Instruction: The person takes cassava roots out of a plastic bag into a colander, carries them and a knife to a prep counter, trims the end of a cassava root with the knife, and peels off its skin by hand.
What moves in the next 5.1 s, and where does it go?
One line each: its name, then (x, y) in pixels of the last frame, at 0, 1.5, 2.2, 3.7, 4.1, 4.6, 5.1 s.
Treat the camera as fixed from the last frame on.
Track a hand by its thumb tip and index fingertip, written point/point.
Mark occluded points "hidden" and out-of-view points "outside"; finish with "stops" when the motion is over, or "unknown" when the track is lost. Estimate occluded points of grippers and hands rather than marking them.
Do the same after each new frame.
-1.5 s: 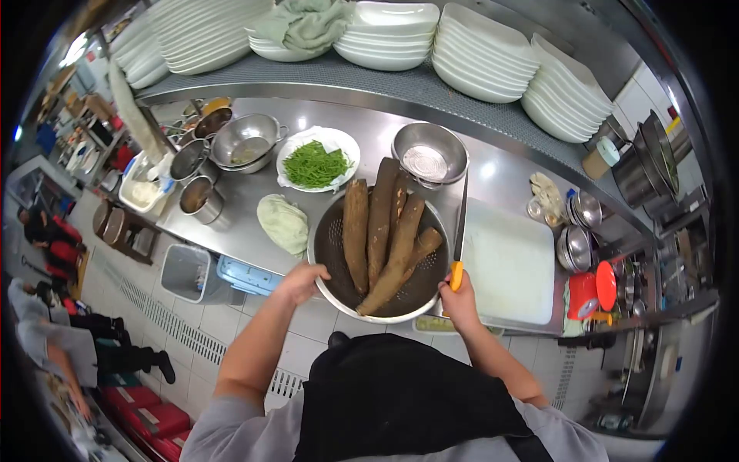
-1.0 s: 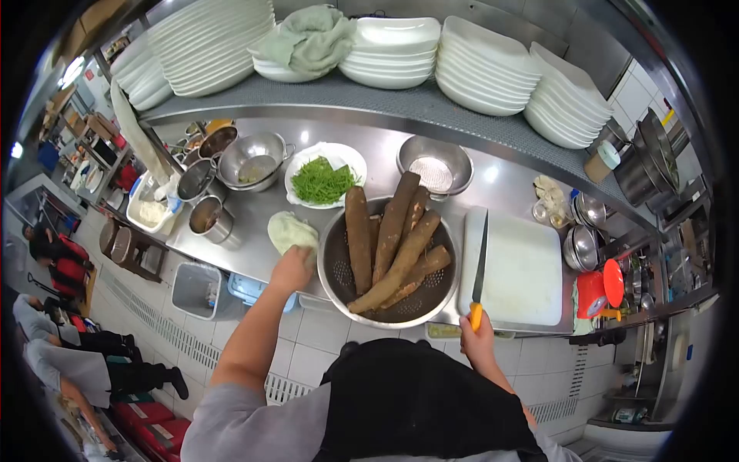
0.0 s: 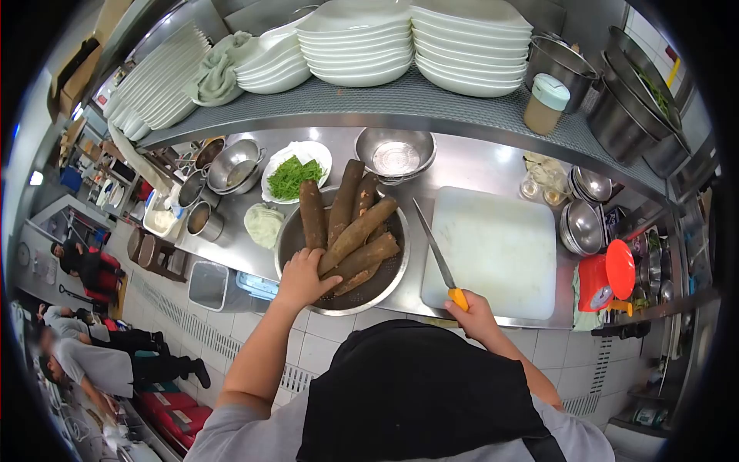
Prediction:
knife with yellow handle: (440, 259) (326, 227) (328, 238) (354, 225) (346, 255) (336, 255) (363, 235)
curved light brown cassava root: (350, 239) (299, 251) (300, 256) (261, 261) (274, 246) (280, 241) (294, 271)
left hand: (341, 276)/(323, 250) (306, 282)/(296, 265) (305, 286)/(294, 267) (281, 251)/(296, 237) (268, 217)/(293, 214) (261, 231)/(281, 223) (277, 266)/(280, 257)
right hand: (446, 302)/(453, 306) (344, 270)/(363, 265) (351, 280)/(367, 273) (362, 282)/(373, 274) (357, 285)/(370, 280) (341, 288)/(358, 276) (358, 263)/(371, 252)

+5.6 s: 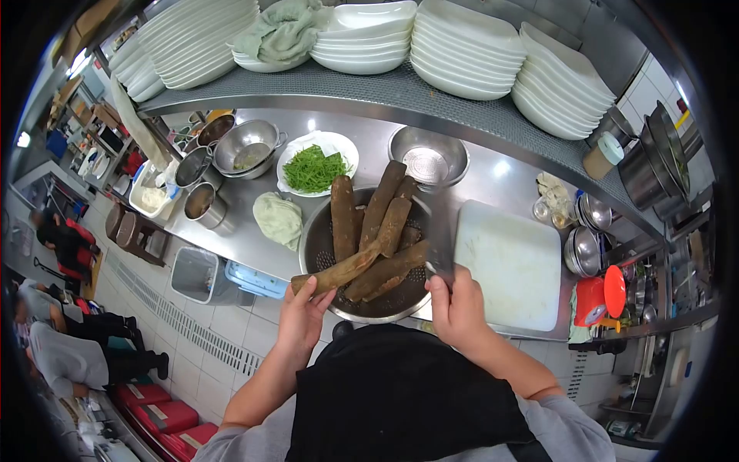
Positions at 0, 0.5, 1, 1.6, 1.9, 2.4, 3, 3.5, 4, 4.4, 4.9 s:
knife with yellow handle: (440, 248) (413, 238) (402, 262) (380, 261) (380, 257) (389, 263) (392, 283) (403, 309) (393, 270) (389, 270) (386, 265)
curved light brown cassava root: (338, 273) (329, 275) (314, 258) (334, 242) (335, 237) (346, 239) (333, 232) (312, 216) (341, 235) (346, 242) (350, 240)
left hand: (311, 278)/(309, 274) (302, 275)/(315, 269) (294, 235)/(304, 224) (308, 214)/(331, 205) (313, 210)/(331, 196) (324, 212)/(343, 201) (306, 203)/(327, 194) (275, 186)/(309, 175) (300, 205)/(333, 195) (306, 214)/(338, 205) (324, 218)/(331, 206)
right hand: (426, 282)/(434, 276) (427, 276)/(437, 272) (421, 291)/(430, 286) (398, 288)/(411, 282) (400, 288)/(412, 284) (406, 295)/(418, 290) (413, 310)/(420, 303) (429, 323)/(436, 318) (414, 299)/(423, 294) (410, 297)/(418, 292) (408, 298)/(412, 289)

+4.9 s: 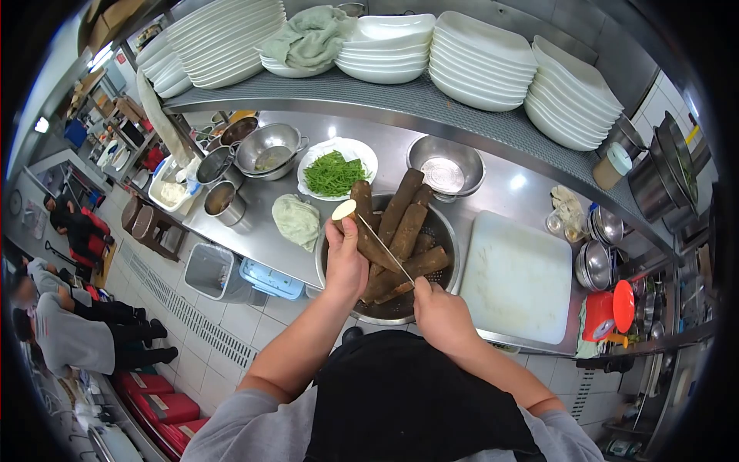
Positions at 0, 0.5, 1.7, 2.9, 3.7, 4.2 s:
knife with yellow handle: (400, 267) (399, 272) (400, 268) (400, 266) (415, 289) (442, 278)
curved light brown cassava root: (366, 241) (362, 242) (336, 258) (358, 245) (353, 217) (329, 206)
left hand: (343, 218)/(350, 207) (340, 218)/(346, 209) (308, 225)/(328, 221) (335, 217)/(358, 208) (320, 189)/(346, 178) (286, 179)/(317, 165)
right hand: (419, 300)/(424, 292) (411, 297)/(419, 293) (414, 289)/(424, 291) (413, 295)/(426, 289) (428, 315)/(438, 312) (446, 304)/(447, 304)

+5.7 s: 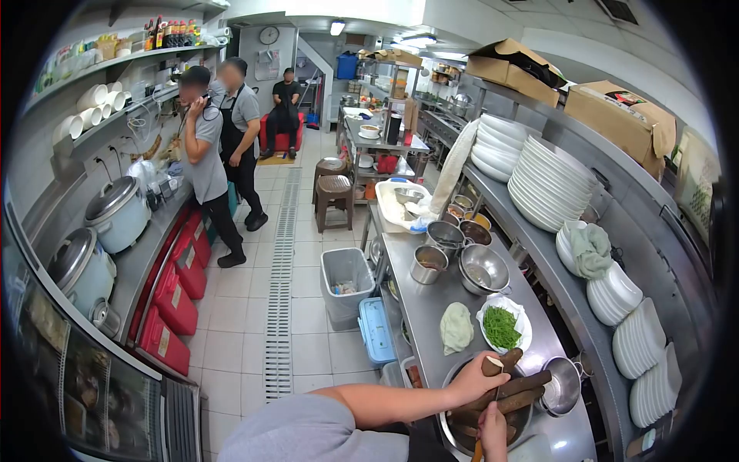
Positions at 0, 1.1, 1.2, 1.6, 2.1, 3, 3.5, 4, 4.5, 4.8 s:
knife with yellow handle: (488, 418) (497, 426) (499, 429) (499, 434) (504, 433) (512, 429) (509, 428) (501, 433) stops
curved light brown cassava root: (500, 364) (493, 360) (495, 361) (508, 375) (509, 377) (515, 374) (513, 372) (499, 376) (502, 376) (508, 377)
left hand: (507, 375)/(499, 360) (487, 307)/(506, 325) (493, 310)/(511, 328) (511, 325)/(521, 342) (512, 331)/(521, 347) (518, 330)/(528, 346) (513, 330)/(522, 347) (497, 333)/(503, 348) (500, 334)/(508, 348) (508, 334)/(519, 350)
right hand: (493, 400)/(479, 422) (502, 405)/(498, 389) (501, 410)/(497, 394) (506, 420)/(506, 403) (507, 422)/(516, 404) (511, 426)/(524, 405) (509, 421)/(518, 403) (503, 419)/(514, 402) (503, 418)/(513, 399) (502, 421)/(501, 405)

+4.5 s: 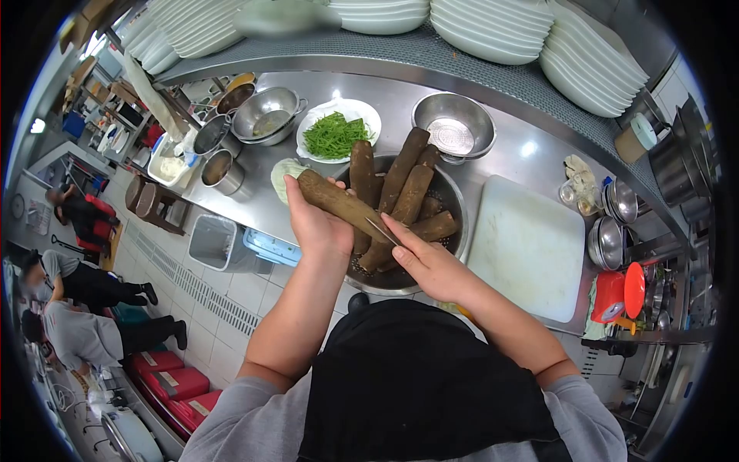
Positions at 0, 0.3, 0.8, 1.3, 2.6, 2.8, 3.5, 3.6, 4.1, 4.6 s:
knife with yellow handle: (411, 256) (416, 259) (413, 265) (418, 264) (420, 268) (425, 272) (435, 266) (429, 278) (447, 264) (432, 266)
curved light brown cassava root: (344, 206) (345, 205) (347, 209) (343, 212) (347, 213) (350, 210) (362, 206) stops
left hand: (285, 179)/(316, 176) (286, 173)/(320, 170) (288, 178)/(322, 178) (283, 184)/(316, 181) (292, 184)/(321, 184) (295, 179)/(327, 179) (317, 166)/(349, 168) (316, 167)/(348, 169) (307, 175)/(339, 174) (310, 174)/(343, 173)
right hand: (395, 249)/(388, 214) (399, 252)/(384, 229) (394, 251)/(386, 218) (403, 252)/(395, 216) (407, 263)/(400, 225) (408, 263)/(396, 254) (415, 259)/(405, 268) (411, 275)/(408, 274) (436, 261)/(427, 236) (416, 266)/(408, 226)

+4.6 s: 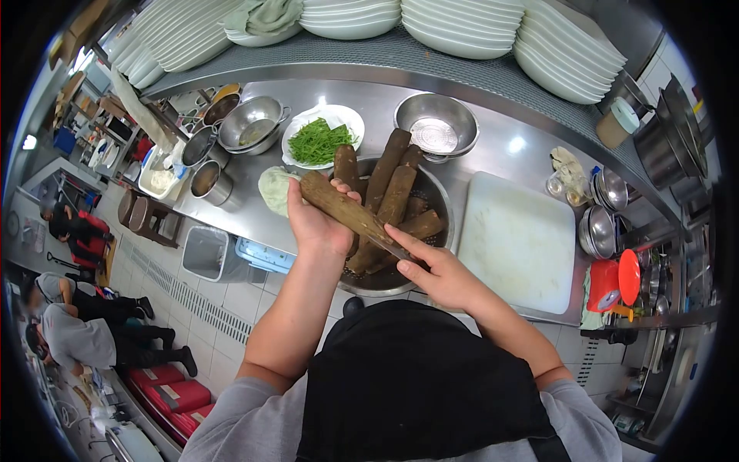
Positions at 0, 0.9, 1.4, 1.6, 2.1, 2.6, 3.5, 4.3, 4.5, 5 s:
knife with yellow handle: (416, 264) (416, 266) (418, 263) (412, 271) (411, 274) (420, 275) (402, 273) (400, 267) (401, 265) (408, 263)
curved light brown cassava root: (344, 209) (344, 209) (339, 213) (338, 214) (335, 217) (343, 224) (342, 223) (342, 220) stops
right hand: (400, 265)/(390, 226) (400, 267)/(389, 230) (404, 264)/(396, 225) (396, 273)/(387, 231) (394, 277)/(384, 238) (406, 264)/(391, 254) (386, 273)/(377, 236) (387, 265)/(377, 230) (390, 259)/(378, 228) (395, 262)/(387, 222)

